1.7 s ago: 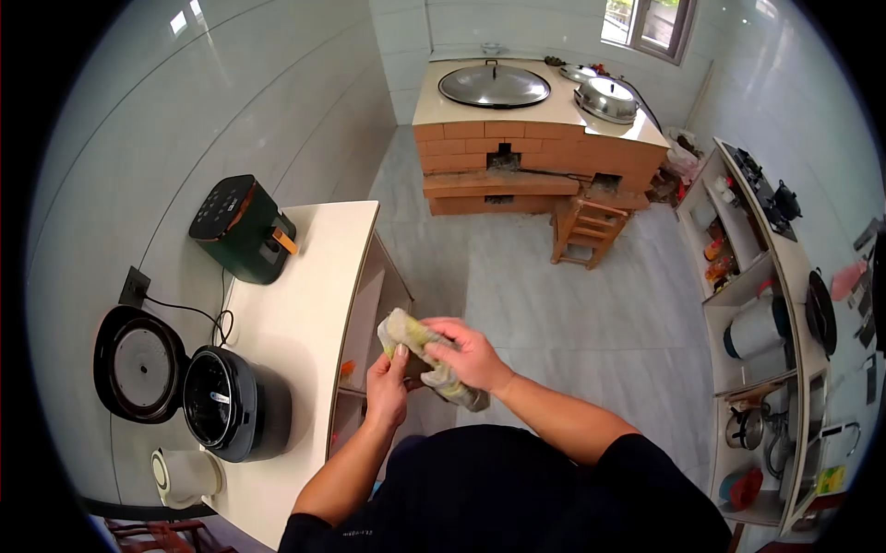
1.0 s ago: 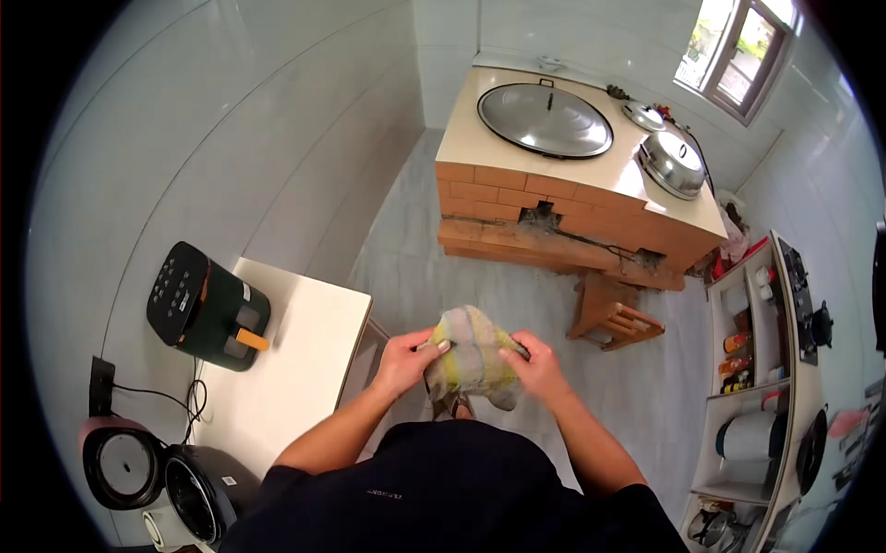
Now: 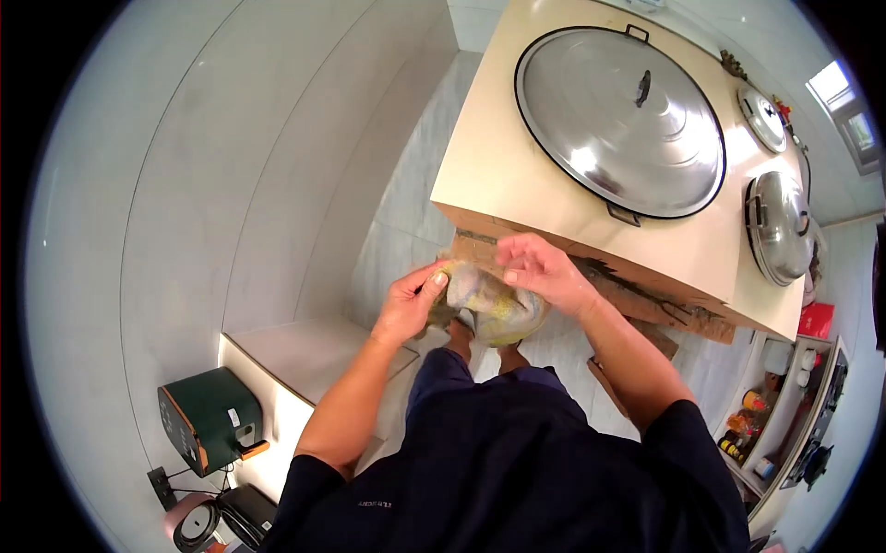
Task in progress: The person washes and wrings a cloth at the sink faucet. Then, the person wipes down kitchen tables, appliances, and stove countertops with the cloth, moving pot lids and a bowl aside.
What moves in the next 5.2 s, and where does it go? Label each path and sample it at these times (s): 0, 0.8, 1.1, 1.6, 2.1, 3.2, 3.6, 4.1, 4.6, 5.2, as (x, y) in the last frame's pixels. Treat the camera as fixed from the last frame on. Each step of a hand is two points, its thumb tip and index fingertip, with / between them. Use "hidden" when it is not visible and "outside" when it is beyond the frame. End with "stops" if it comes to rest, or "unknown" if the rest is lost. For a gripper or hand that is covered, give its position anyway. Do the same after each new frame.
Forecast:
gray and yellow striped cloth: (487, 301) (490, 157) (486, 150) (509, 172) (487, 153) (495, 95) (517, 38) (526, 22) (574, 27) (561, 26)
left hand: (447, 280)/(453, 263) (477, 177)/(469, 154) (474, 166)/(468, 146) (502, 203)/(498, 179) (484, 166)/(482, 147) (484, 100)/(493, 90) (501, 36)/(511, 32) (510, 22)/(524, 19) (588, 31)/(599, 34) (555, 26)/(569, 30)
right hand: (505, 281)/(499, 245) (497, 191)/(507, 160) (486, 169)/(492, 144) (519, 210)/(521, 180) (491, 158)/(499, 137) (488, 101)/(508, 87) (504, 37)/(524, 34) (516, 18)/(538, 19) (582, 31)/(603, 40) (551, 24)/(568, 32)

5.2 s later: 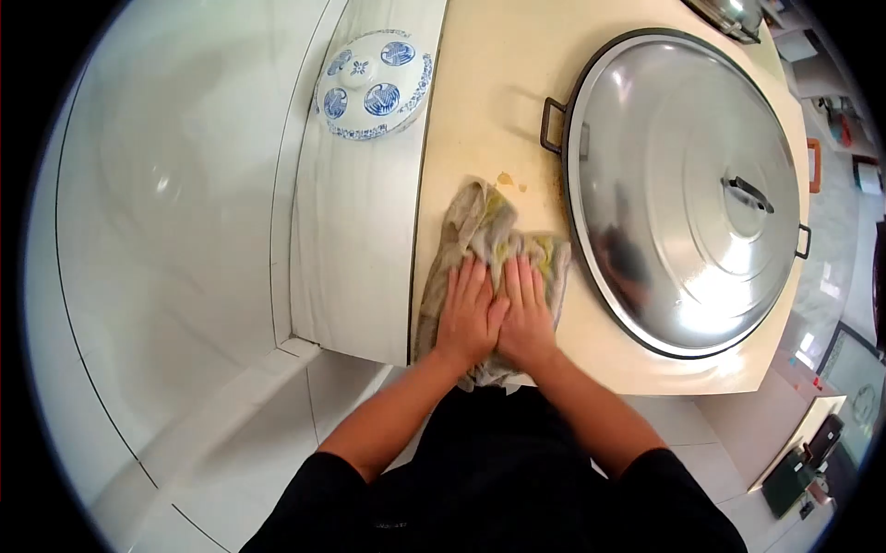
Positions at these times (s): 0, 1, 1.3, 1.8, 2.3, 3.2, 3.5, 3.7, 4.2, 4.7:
gray and yellow striped cloth: (490, 274) (494, 258) (489, 198) (492, 193) (500, 254) (485, 164) (512, 307) (505, 264) (559, 330) (545, 312)
left hand: (503, 289)/(488, 254) (503, 275)/(494, 243) (493, 192)/(481, 161) (501, 177)/(489, 145) (506, 252)/(496, 220) (492, 151)/(476, 116) (528, 338)/(506, 295) (506, 254)/(488, 212) (578, 364)/(555, 320) (561, 365)/(538, 317)
right hand: (494, 295)/(502, 258) (500, 286)/(508, 253) (492, 199)/(498, 180) (499, 190)/(504, 166) (507, 260)/(514, 237) (489, 163)/(499, 124) (522, 338)/(529, 302) (503, 263)/(515, 220) (574, 361)/(578, 322) (543, 350)/(557, 308)

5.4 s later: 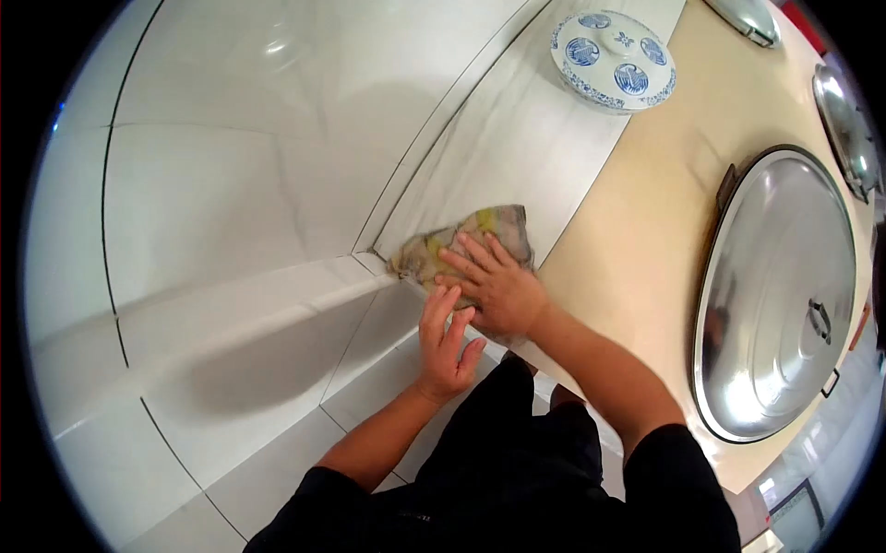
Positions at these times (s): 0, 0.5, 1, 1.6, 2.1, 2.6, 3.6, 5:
gray and yellow striped cloth: (472, 259) (503, 153) (654, 200) (687, 90) (690, 51) (779, 115) (705, 43) (699, 76)
left hand: (480, 334)/(473, 307) (452, 361)/(450, 341) (571, 212)/(575, 177) (592, 193)/(590, 161) (587, 197)/(585, 167) (583, 198)/(581, 167) (585, 201)/(582, 172) (588, 189)/(590, 163)
right hand: (464, 305)/(443, 269) (462, 182)/(463, 146) (639, 178)/(665, 150) (677, 65)/(694, 52) (688, 17)/(699, 8) (800, 99)/(813, 105) (691, 13)/(700, 3) (673, 69)/(682, 49)

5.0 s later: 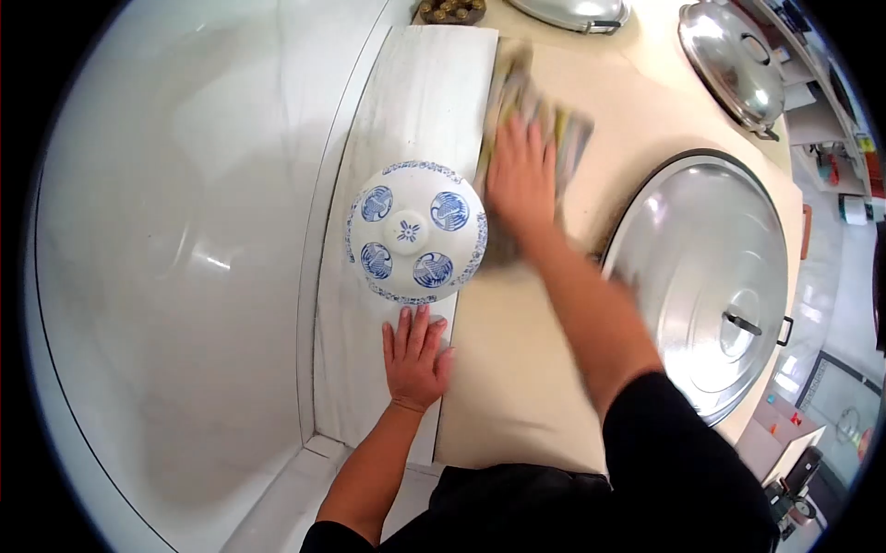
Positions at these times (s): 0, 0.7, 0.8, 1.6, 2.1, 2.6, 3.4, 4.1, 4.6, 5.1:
gray and yellow striped cloth: (530, 152) (524, 165) (520, 204) (524, 182) (507, 343) (505, 303) (525, 177) (553, 86) (651, 110) (576, 177)
right hand: (497, 161)/(502, 126) (492, 158)/(498, 124) (488, 215)/(494, 178) (490, 191)/(497, 154) (479, 333)/(487, 299) (475, 307)/(482, 269) (491, 170)/(507, 138) (560, 50)/(577, 39) (651, 79)/(676, 83) (554, 167)/(591, 151)

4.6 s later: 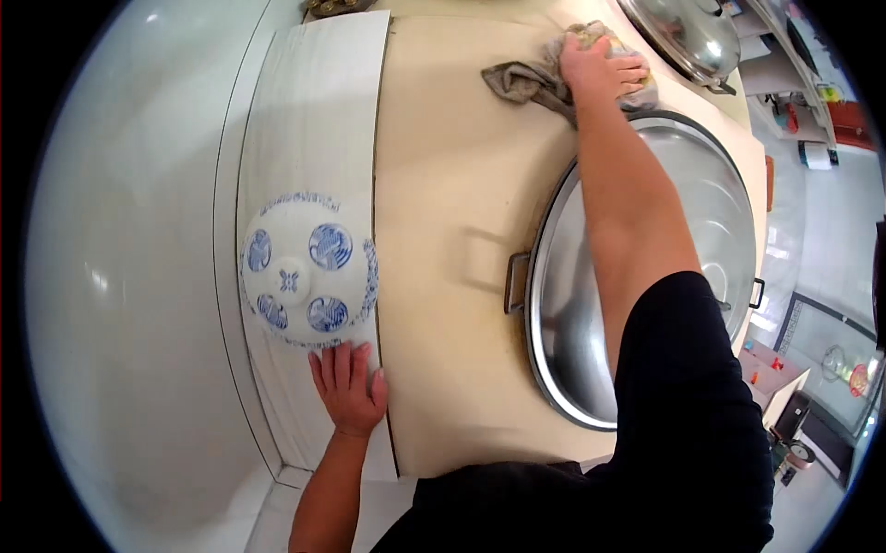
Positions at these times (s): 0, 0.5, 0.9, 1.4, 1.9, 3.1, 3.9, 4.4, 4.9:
gray and yellow striped cloth: (581, 72) (492, 164) (443, 303) (513, 430) (431, 430) (449, 376) (562, 442) (662, 429) (522, 446)
left hand: (377, 372)/(363, 347) (376, 373)/(364, 349) (375, 371)/(366, 349) (367, 432)/(350, 423) (397, 512)/(388, 504) (403, 523)/(398, 516) (493, 491)/(503, 482) (486, 438)/(482, 395) (460, 456)/(477, 413)
right hand: (579, 38)/(611, 39) (464, 157)/(508, 131) (422, 329)/(428, 288) (509, 449)/(496, 430) (419, 452)/(401, 433) (429, 384)/(418, 360) (561, 474)/(557, 460) (641, 444)/(653, 434) (502, 465)/(500, 447)

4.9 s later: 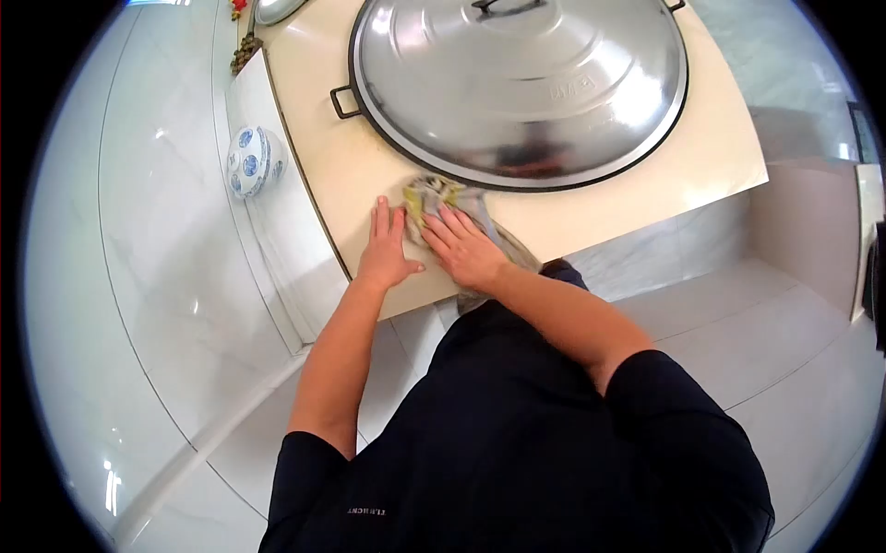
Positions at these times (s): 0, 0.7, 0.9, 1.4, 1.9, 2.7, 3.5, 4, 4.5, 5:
gray and yellow striped cloth: (461, 228) (470, 223) (479, 224) (461, 221) (602, 214) (715, 107) (711, 86) (712, 82) (713, 121) (714, 94)
left hand: (420, 267)/(400, 205) (422, 268)/(399, 206) (421, 270)/(393, 207) (424, 268)/(390, 210) (421, 267)/(379, 213) (429, 269)/(382, 209) (447, 267)/(394, 209) stops
right hand: (447, 256)/(431, 230) (459, 243)/(441, 229) (486, 239)/(467, 225) (449, 243)/(432, 225) (630, 245)/(613, 223) (707, 79)/(717, 68) (692, 77)/(703, 58) (694, 88)/(705, 60) (694, 136)/(706, 105) (692, 124)/(704, 88)

